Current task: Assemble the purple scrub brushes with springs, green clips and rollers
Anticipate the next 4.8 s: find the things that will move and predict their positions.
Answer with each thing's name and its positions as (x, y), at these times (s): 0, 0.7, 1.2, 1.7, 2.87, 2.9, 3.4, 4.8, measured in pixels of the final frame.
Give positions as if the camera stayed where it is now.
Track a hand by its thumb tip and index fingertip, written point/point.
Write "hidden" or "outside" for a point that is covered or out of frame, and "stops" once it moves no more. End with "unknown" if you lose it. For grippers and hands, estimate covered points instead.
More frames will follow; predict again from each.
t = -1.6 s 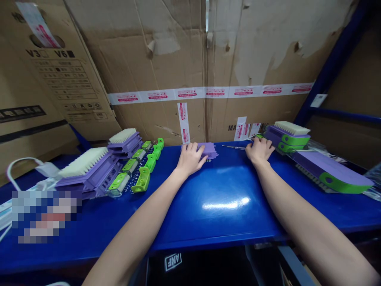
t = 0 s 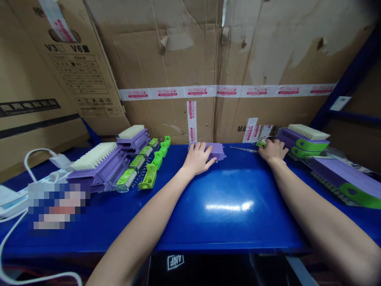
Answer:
purple scrub brush: (210, 151) (209, 150) (208, 150) (208, 150) (205, 146) (205, 146) (204, 143) (204, 140)
green plastic clip: (261, 143) (260, 145) (259, 145) (256, 146) (253, 142) (251, 141) (229, 143) (215, 156)
metal coil spring: hidden hidden hidden (245, 145) hidden hidden (223, 133) hidden
left hand: (216, 158)/(211, 147) (215, 158)/(211, 147) (215, 158)/(211, 147) (214, 157)/(210, 147) (208, 155)/(206, 143) (207, 155)/(205, 143) (205, 156)/(206, 143) (211, 159)/(209, 160)
right hand: (261, 146)/(265, 143) (256, 146)/(263, 147) (256, 147)/(261, 146) (251, 150)/(255, 150) (254, 146)/(255, 143) (253, 145)/(254, 143) (230, 143)/(234, 144) (218, 146)/(219, 148)

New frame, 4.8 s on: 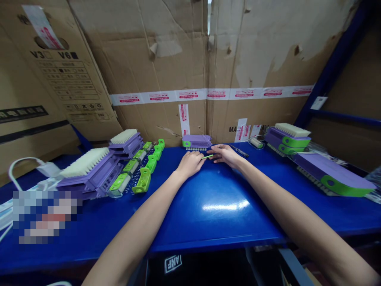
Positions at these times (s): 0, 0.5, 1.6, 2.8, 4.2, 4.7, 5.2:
green plastic clip: (208, 156) (204, 152) (198, 155) stops
metal coil spring: hidden hidden (223, 143) (219, 148) (215, 151) (210, 154) (213, 152)
left hand: (205, 159)/(203, 160) (198, 157)/(205, 149) (202, 154)/(205, 154) (200, 156)/(201, 145) (202, 158)/(204, 147) stops
right hand: (211, 147)/(212, 149) (211, 146)/(213, 147) (205, 154)/(209, 150) (203, 157)/(208, 152) (203, 158)/(201, 154) stops

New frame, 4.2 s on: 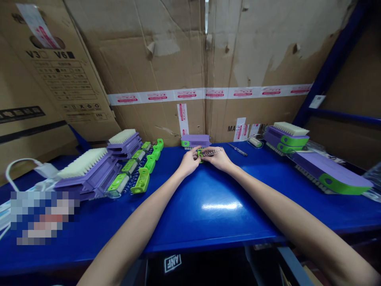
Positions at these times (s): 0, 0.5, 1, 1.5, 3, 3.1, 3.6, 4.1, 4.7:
metal coil spring: (213, 151) (209, 154) (211, 151) (211, 152) (213, 155) (212, 154) (211, 156) (210, 157) (212, 161)

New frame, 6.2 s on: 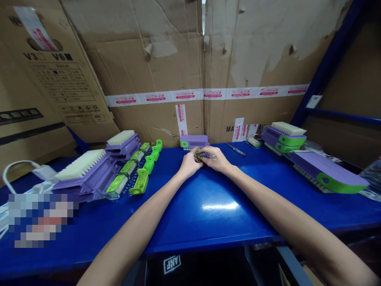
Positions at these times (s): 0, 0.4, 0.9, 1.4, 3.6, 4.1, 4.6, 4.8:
purple scrub brush: (194, 141) (194, 141) (194, 141) (194, 141) (194, 141) (193, 144) (191, 146) (188, 147)
green plastic clip: (197, 153) (197, 152) (197, 151) (199, 154) hidden (228, 149) stops
metal coil spring: (207, 155) (208, 155) (210, 151) (213, 138) hidden (210, 151) (213, 147) (213, 147)
left hand: (201, 164)/(200, 148) (200, 162)/(200, 147) (198, 159)/(198, 144) (201, 160)/(197, 154) (193, 156)/(194, 145) (192, 155)/(196, 144) (198, 156)/(197, 148) (198, 155)/(195, 148)
right hand: (201, 157)/(197, 155) (200, 156)/(196, 153) (199, 153)/(198, 149) (200, 152)/(202, 147) unknown

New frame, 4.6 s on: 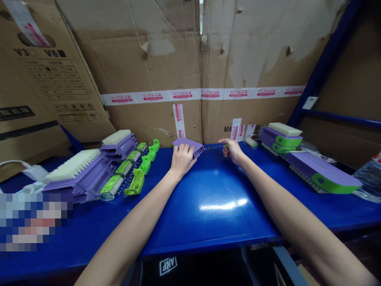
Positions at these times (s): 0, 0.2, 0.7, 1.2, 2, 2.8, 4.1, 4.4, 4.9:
purple scrub brush: (188, 146) (185, 147) (182, 147) (195, 154) (195, 148) (194, 148) (195, 143) (198, 145) (195, 147)
green plastic clip: (226, 149) (224, 150) (222, 149) (214, 155) (213, 148) hidden (200, 137) hidden hidden
left hand: (196, 156)/(194, 148) (195, 155)/(192, 148) (195, 155)/(191, 150) (206, 163)/(200, 147) (196, 157)/(189, 140) (196, 157)/(187, 143) (197, 154)/(187, 138) (198, 162)/(191, 142) (199, 158)/(188, 141)
right hand: (222, 142)/(219, 141) (220, 143)/(217, 143) (218, 143)/(214, 142) (211, 146)/(208, 147) (210, 141)/(208, 139) (208, 140)/(207, 141) (204, 142)/(203, 140) (211, 137)/(211, 139) (204, 144)/(207, 151)

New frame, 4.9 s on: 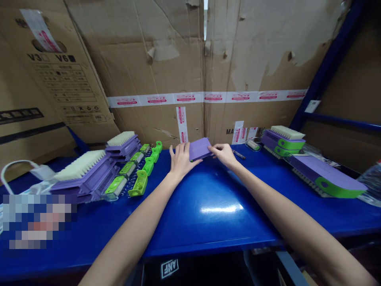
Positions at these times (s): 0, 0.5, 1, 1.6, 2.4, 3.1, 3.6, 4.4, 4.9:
roller in clear cover: (254, 145) (254, 145) (251, 144) (246, 148) (247, 149) (246, 150) (248, 145) (229, 150) (228, 156)
right hand: (207, 146)/(209, 153) (231, 139)/(231, 144) (251, 148)/(253, 140) (253, 146)/(256, 143) (253, 142)/(252, 142) (247, 147)/(250, 143) (249, 140)/(252, 139) (224, 150)/(228, 149) (231, 140)/(232, 141)

